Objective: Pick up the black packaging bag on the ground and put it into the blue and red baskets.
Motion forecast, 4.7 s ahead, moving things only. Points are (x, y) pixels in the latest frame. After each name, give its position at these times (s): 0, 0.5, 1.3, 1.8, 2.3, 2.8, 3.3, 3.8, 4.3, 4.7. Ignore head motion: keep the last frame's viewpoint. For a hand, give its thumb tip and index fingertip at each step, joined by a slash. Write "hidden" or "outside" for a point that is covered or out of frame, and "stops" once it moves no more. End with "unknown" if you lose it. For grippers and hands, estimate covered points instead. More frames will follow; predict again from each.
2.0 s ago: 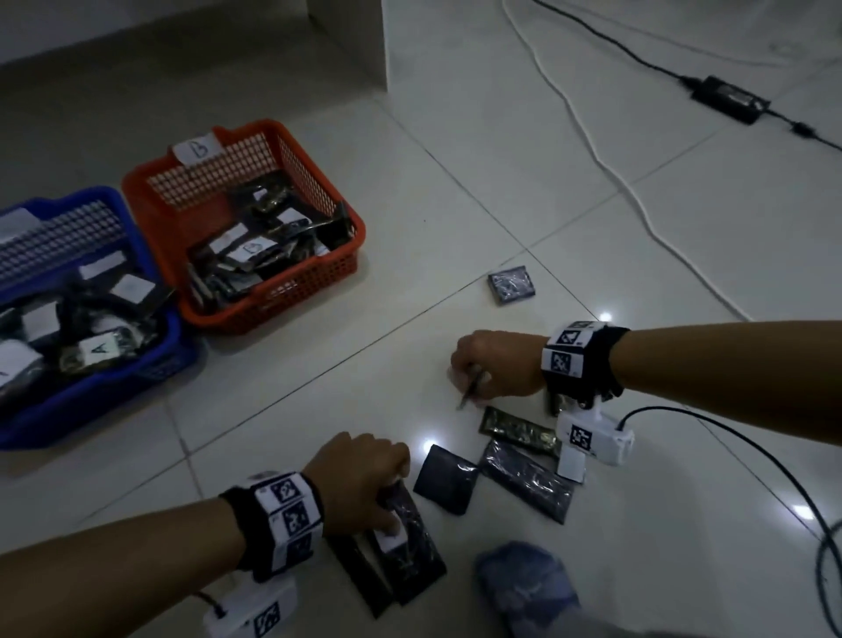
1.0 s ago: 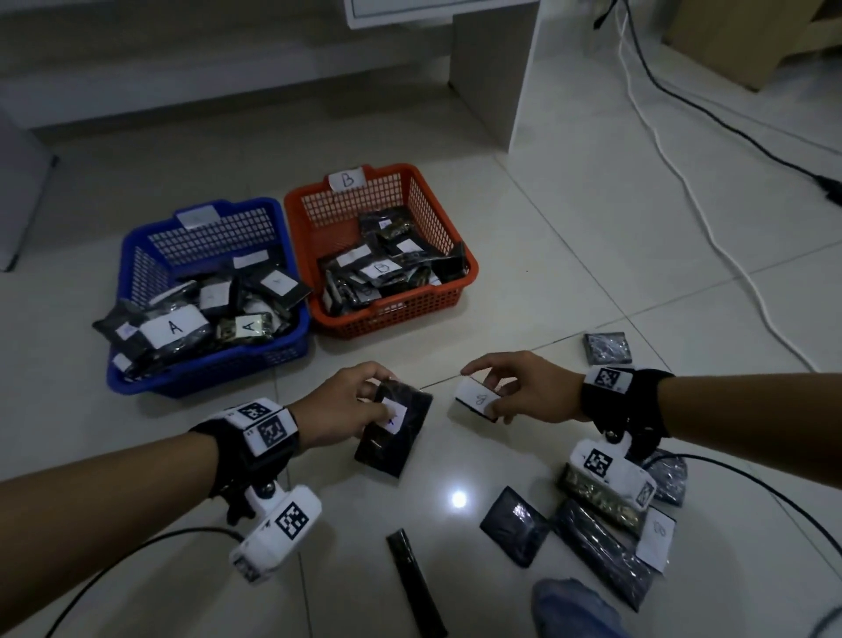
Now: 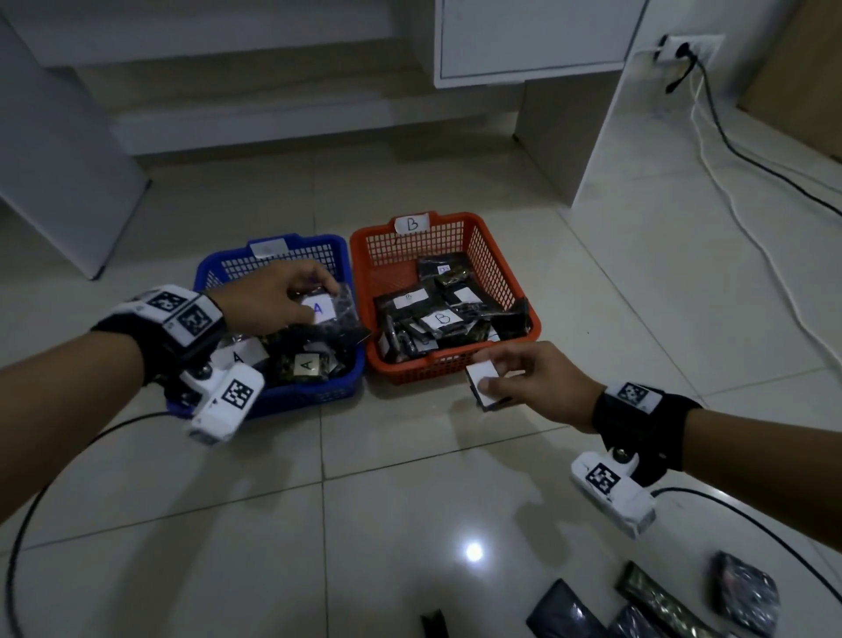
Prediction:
large black bag with small blue A label: (324, 313) (286, 314) (275, 315) stops
small black bag with white label: (485, 384) (486, 347) (477, 282) hidden hidden hidden hidden hidden hidden hidden
long narrow black bag labelled B: (434, 625) (434, 625) (434, 625) (434, 625) (434, 625) (437, 541) (435, 488) (443, 433) (415, 313) (430, 310)
square black bag labelled B: (566, 613) (566, 613) (566, 613) (566, 613) (566, 613) (526, 539) (521, 488) (525, 453) (516, 300) (489, 302)
left hand: (314, 316)/(337, 294) (276, 311)/(299, 299) (422, 320)/(435, 313) (444, 345)/(446, 334) outside/(474, 585) (434, 559)/(423, 545) (423, 504)/(426, 497) (439, 447)/(432, 436) (424, 322)/(407, 314) (422, 308)/(411, 305)
right hand: (483, 382)/(475, 361) (484, 347)/(479, 318) (485, 280)/(490, 274) (513, 287)/(510, 292) (526, 584)/(500, 542) (548, 557)/(556, 535) (522, 525)/(531, 496) (528, 475)/(537, 432) (531, 302)/(536, 279) (499, 304)/(514, 304)

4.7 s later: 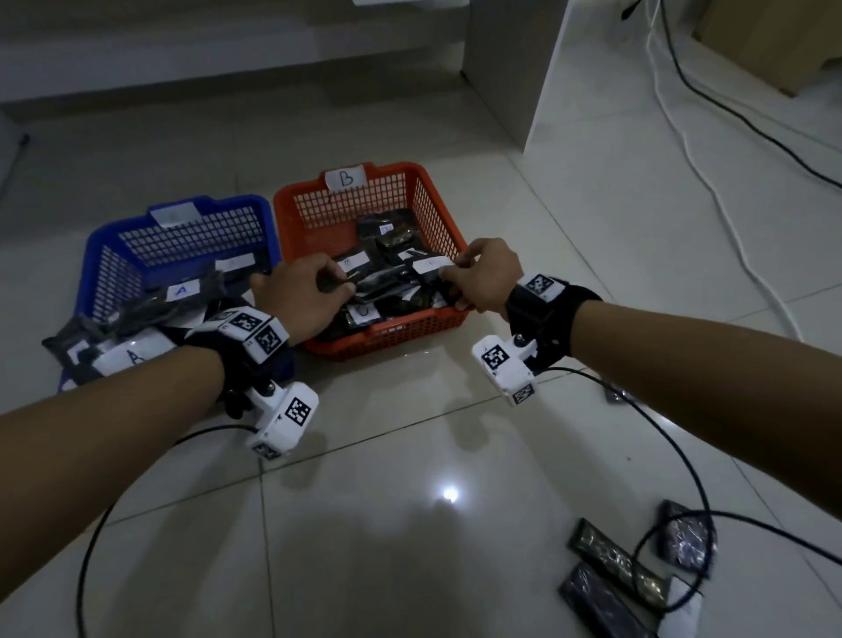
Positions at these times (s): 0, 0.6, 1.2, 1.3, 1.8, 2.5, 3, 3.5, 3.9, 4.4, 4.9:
black-gold bag with red B label: (618, 563) (618, 563) (556, 514) (508, 485) (458, 427) (442, 413) (373, 386) (359, 344) (367, 289) (368, 300) (372, 282)
long glossy black bag labelled B: (604, 605) (604, 605) (604, 605) (604, 605) (604, 605) (519, 467) (464, 397) (433, 348) (428, 268) (436, 273) (436, 273)
left hand: (353, 278)/(341, 275) (434, 327)/(414, 331) (481, 440)/(477, 419) (478, 456)/(476, 419) (446, 438)/(445, 409) (440, 418)/(427, 397) (387, 387)/(375, 351) (351, 350)/(349, 320) (353, 294)/(348, 276) (385, 310)/(378, 291) (494, 410)/(491, 400)
right hand: (441, 267)/(458, 267) (537, 462)/(533, 438) (554, 486)/(534, 459) (537, 468)/(523, 435) (536, 532)/(520, 487) (535, 478)/(535, 470) (454, 403)/(457, 395) (443, 359)/(448, 334) (438, 267)/(429, 254) (491, 291)/(481, 285) (633, 412)/(618, 368)

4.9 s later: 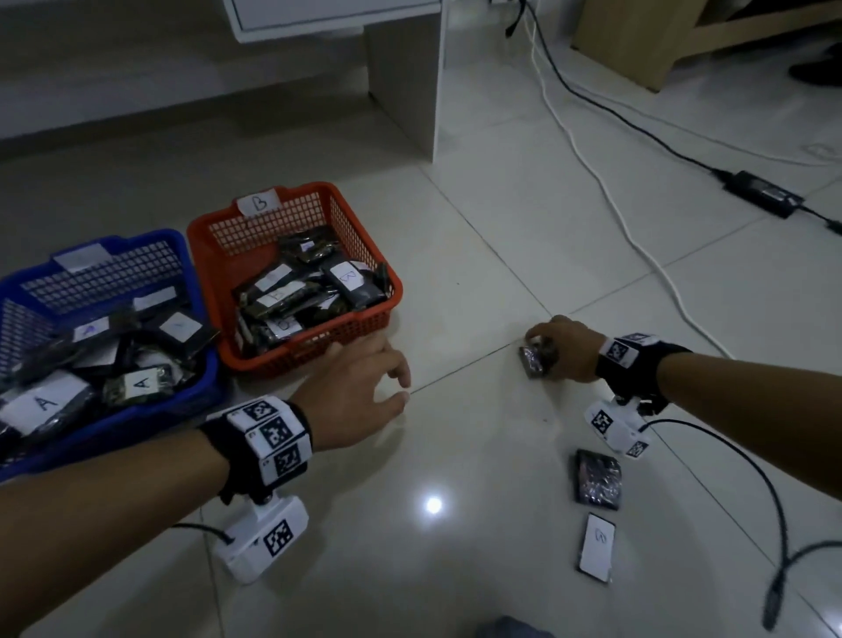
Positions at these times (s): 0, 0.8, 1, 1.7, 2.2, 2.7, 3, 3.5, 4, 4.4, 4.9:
small shiny black bag labelled B: (534, 358) (487, 402) (479, 396) (423, 402) (330, 405) (274, 340) (283, 310) (292, 313) stops
crinkled square black bag labelled B: (597, 479) (597, 479) (597, 479) (514, 422) (406, 407) (362, 331) (331, 286) (332, 292) (332, 292) (332, 292) hidden
flat black bag with large white B label: (597, 547) (597, 547) (597, 547) (597, 547) (597, 547) (597, 547) (597, 547) (597, 547) (599, 558) (507, 470) (330, 288)
left hand: (408, 393)/(404, 384) (475, 396)/(466, 380) (463, 403)/(457, 369) (408, 385)/(416, 369) (332, 414)/(325, 386) (271, 349)/(275, 297) (277, 310)/(277, 273) (304, 323)/(306, 301) (424, 423)/(426, 417) (394, 420)/(393, 417) (221, 420)/(228, 415)
right hand: (545, 378)/(530, 342) (502, 428)/(496, 384) (554, 453)/(538, 406) (500, 419)/(515, 410) (414, 402)/(402, 388) (365, 328)/(375, 306) (336, 279)/(332, 261) (415, 337)/(406, 326) (615, 564)/(585, 538) (507, 464)/(519, 464) (333, 293)/(349, 279)

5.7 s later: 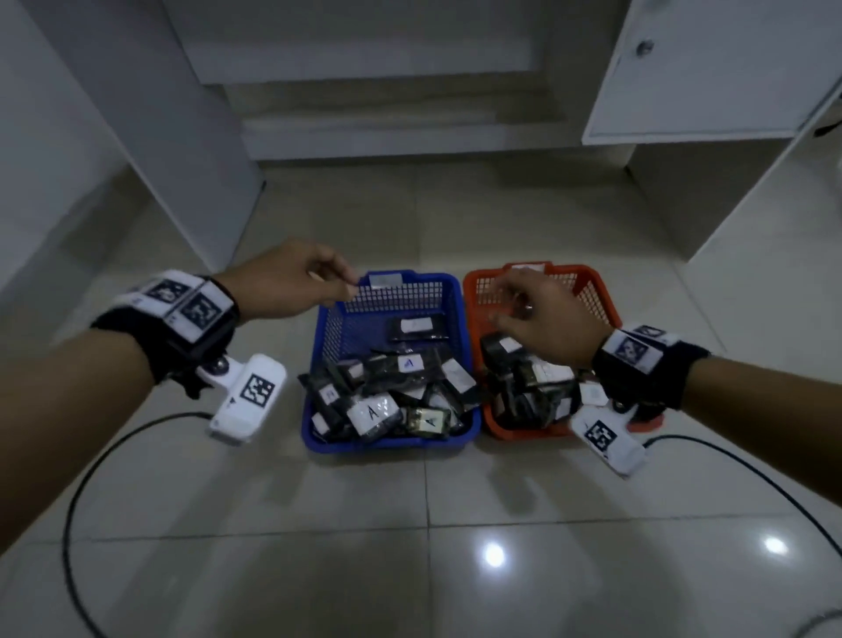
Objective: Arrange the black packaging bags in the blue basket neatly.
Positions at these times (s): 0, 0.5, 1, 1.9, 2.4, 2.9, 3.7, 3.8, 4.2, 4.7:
large black bag with small blue A label: (404, 366) (404, 366) (404, 366) (408, 312) (405, 317) (401, 308) (395, 304) (395, 304) (395, 304) hidden
glossy black bag with small A label: hidden hidden hidden (389, 341) (389, 341) (389, 341) (389, 341) (389, 341) (391, 345) (389, 319)
left hand: (356, 285)/(357, 281) (336, 221)/(339, 220) (363, 261)/(367, 262) (379, 308)/(377, 307) (388, 318)/(386, 308) (386, 316)/(390, 304) (373, 345)/(365, 345) (368, 358)/(364, 348) (353, 359)/(362, 348) (357, 359)/(363, 321)
right hand: (490, 312)/(488, 293) (407, 251)/(409, 249) (396, 318)/(405, 311) (418, 321)/(421, 294) (433, 293)/(437, 277) (416, 314)/(425, 322) (397, 327)/(400, 334) (395, 331)/(387, 337) (407, 349)/(375, 346) (387, 306)/(385, 311)

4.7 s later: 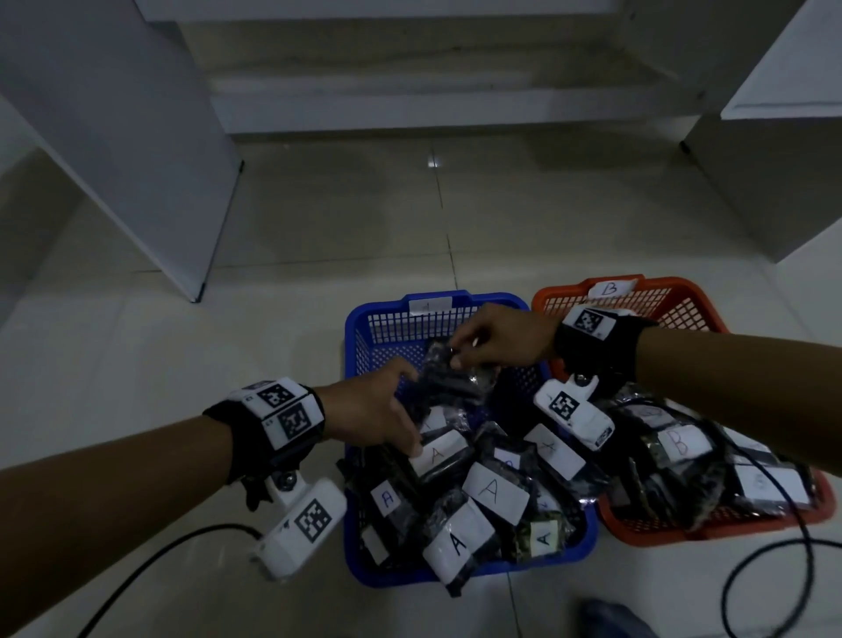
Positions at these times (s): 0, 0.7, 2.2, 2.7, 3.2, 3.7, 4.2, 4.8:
glossy black bag with small A label: (455, 375) (458, 354) hidden (445, 351) (461, 355) stops
small black bag with red A label: (439, 455) (442, 456) (395, 348) stops
black bag with large bold A label: (458, 543) (458, 543) (458, 543) (458, 543) (454, 570) (451, 457) (496, 327) (457, 347)
oblong black bag with small blue A label: (387, 497) (387, 497) (387, 497) (387, 497) (387, 500) (383, 480) (374, 358) (341, 345)
left hand: (428, 449)/(422, 380) (442, 454)/(443, 412) (357, 396)/(344, 345) (388, 390)/(390, 367) (381, 494)/(397, 448) (366, 446)/(375, 435) (354, 341)/(353, 336) (317, 329)/(318, 327)
right hand: (453, 358)/(447, 362) (477, 357)/(478, 335) (409, 359)/(418, 339) (471, 361)/(472, 367) (469, 576)/(423, 524) (467, 432)/(455, 413) (512, 306)/(505, 305) (477, 323)/(478, 323)

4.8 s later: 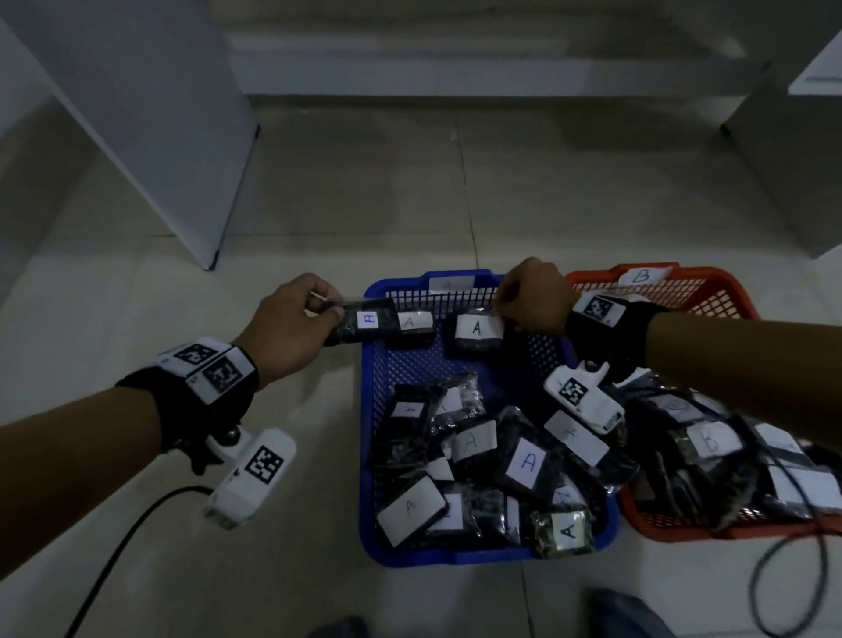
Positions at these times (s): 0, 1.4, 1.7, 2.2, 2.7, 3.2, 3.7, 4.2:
oblong black bag with small blue A label: (362, 321) (504, 311) (492, 304) (494, 339) (537, 311) (550, 295) (544, 306) (469, 344)
small black bag with faint A label: (472, 443) (472, 443) (472, 443) (472, 443) (475, 436) (469, 329) (475, 324) (463, 321)
left hand: (337, 303)/(339, 301) (414, 374)/(413, 358) (437, 409)/(424, 386) (442, 437)/(421, 402) (474, 426)/(476, 408) (459, 315)/(462, 308) (460, 337)/(464, 333) (395, 332)/(388, 318)
right hand: (501, 306)/(502, 306) (530, 330)/(529, 302) (518, 324)/(515, 297) (522, 356)/(524, 329) (555, 330)/(561, 312) (562, 316)/(570, 302) (555, 328)/(560, 311) (491, 363)/(489, 336)

